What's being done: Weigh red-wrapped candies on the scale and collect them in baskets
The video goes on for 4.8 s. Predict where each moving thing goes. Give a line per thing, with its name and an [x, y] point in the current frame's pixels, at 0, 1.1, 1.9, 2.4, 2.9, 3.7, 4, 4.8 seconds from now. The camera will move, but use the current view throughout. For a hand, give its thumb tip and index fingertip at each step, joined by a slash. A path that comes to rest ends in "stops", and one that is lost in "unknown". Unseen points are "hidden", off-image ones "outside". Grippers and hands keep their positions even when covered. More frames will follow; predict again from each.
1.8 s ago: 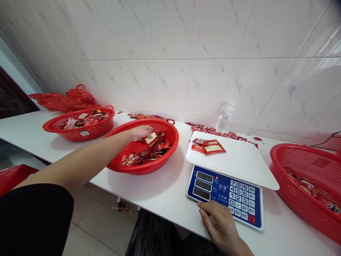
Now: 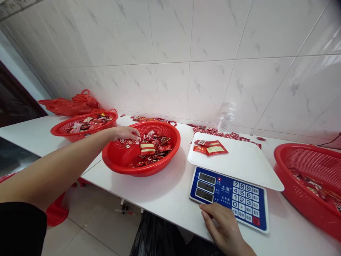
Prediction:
red packet with gold circle pattern: [128, 142] [227, 161] stops
red candy with white characters: hidden hidden hidden hidden [141, 136] [211, 155] stops
left hand: [142, 141]/[140, 138] [209, 135]/[209, 130] [150, 155]/[149, 148] [142, 156]/[150, 148] [140, 139]/[141, 136] [201, 138]/[201, 131] [192, 161]/[191, 148] [188, 162]/[189, 153]
right hand: [206, 215]/[200, 210] [206, 208]/[202, 203] [206, 208]/[201, 204] [206, 208]/[201, 204] [205, 213]/[200, 209] [206, 208]/[201, 204] stops

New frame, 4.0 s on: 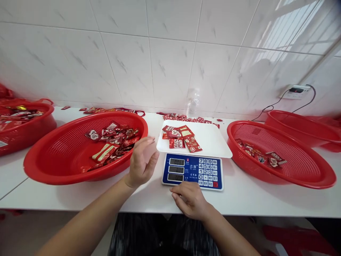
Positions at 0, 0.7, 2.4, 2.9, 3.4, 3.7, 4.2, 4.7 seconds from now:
left hand: [156, 154]/[152, 140] [155, 155]/[154, 145] [108, 138]/[106, 136] unknown

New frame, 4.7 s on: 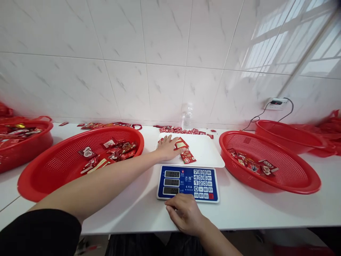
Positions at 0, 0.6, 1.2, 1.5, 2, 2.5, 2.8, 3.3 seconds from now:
small red candy packets: [153, 150] [153, 150] [153, 150] [153, 150] [153, 150] [153, 150] [153, 150] [159, 141]
dark red packet with white heart: [160, 147] [160, 147] [160, 147] [160, 147] [160, 147] [160, 147] [160, 147] [163, 141]
left hand: [185, 150]/[179, 139] [180, 146]/[178, 133] [155, 162]/[155, 150] [153, 158]/[155, 147] [151, 155]/[154, 147] [152, 157]/[154, 147] [150, 158]/[153, 148] [150, 160]/[153, 149]
right hand: [169, 210]/[165, 208] [170, 209]/[166, 208] [173, 211]/[170, 209] [185, 202]/[180, 200] [220, 174]/[217, 167] [227, 164]/[229, 153] [170, 164]/[169, 145] [170, 144]/[171, 140]

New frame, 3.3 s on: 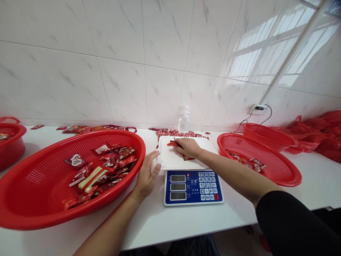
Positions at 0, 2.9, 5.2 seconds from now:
red packet with cream stripes: [93, 179] [98, 174] hidden
right hand: [174, 147]/[174, 143] [91, 165]/[85, 164] [92, 174]/[96, 165]

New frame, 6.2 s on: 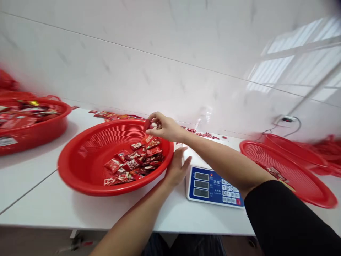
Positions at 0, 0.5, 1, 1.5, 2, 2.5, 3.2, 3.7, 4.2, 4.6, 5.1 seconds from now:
small dark red candy packet: hidden hidden hidden hidden hidden [220, 160] [204, 131] [202, 132] [201, 135] [205, 143] [205, 143]
long maroon packet with white emblem: [153, 125] [212, 138] [216, 142] [222, 147] [227, 152] [227, 152] [227, 152] hidden hidden hidden hidden
left hand: [191, 157]/[189, 148] [193, 155]/[190, 146] [193, 155]/[190, 146] [194, 155]/[191, 147] [198, 158]/[198, 149] [217, 163]/[219, 163] [199, 129]/[204, 127] [203, 127]/[206, 126] [204, 132]/[203, 129] [210, 140]/[209, 131] [212, 137]/[210, 131]
right hand: [147, 131]/[149, 123] [216, 141]/[216, 135] [224, 144]/[220, 139] [226, 148]/[222, 140] [247, 192]/[246, 187] [244, 194]/[243, 189] [239, 192]/[237, 187] [229, 150]/[225, 148] [218, 152]/[216, 147] [231, 137]/[224, 134] [225, 144]/[221, 143]

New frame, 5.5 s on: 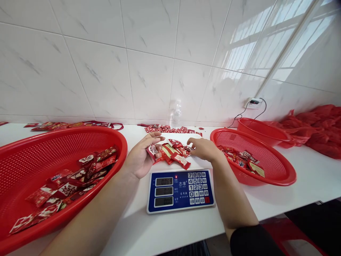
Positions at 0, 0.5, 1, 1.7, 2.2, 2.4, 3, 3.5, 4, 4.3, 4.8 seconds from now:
small dark red candy packet: [153, 151] [154, 153] [158, 159] hidden hidden hidden hidden [158, 156] [135, 147] [134, 148] [131, 151]
long maroon packet with white emblem: [189, 149] [187, 143] [181, 144] [173, 143] [172, 140] [164, 133] [169, 136] [167, 139] [138, 130] [138, 132] [136, 133]
bunch of red and cream candy packets: [174, 154] [174, 154] [174, 154] [174, 154] [174, 154] [174, 154] [174, 154] [174, 154] [166, 151] [165, 151] [210, 127]
left hand: [161, 142]/[159, 135] [164, 143]/[163, 136] [171, 145]/[170, 140] [169, 141]/[169, 146] [165, 139]/[165, 143] [159, 134]/[157, 138] [164, 136]/[162, 140] [163, 135]/[164, 138] [131, 120]/[135, 129] [132, 121]/[135, 129] [128, 121]/[134, 129]
right hand: [191, 151]/[187, 145] [186, 148]/[183, 142] [182, 149]/[178, 143] [178, 142]/[176, 144] [181, 139]/[179, 140] [186, 136]/[185, 136] [179, 146]/[178, 144] [174, 143]/[171, 144] [162, 162]/[163, 145] [167, 155]/[163, 149] [213, 130]/[210, 126]

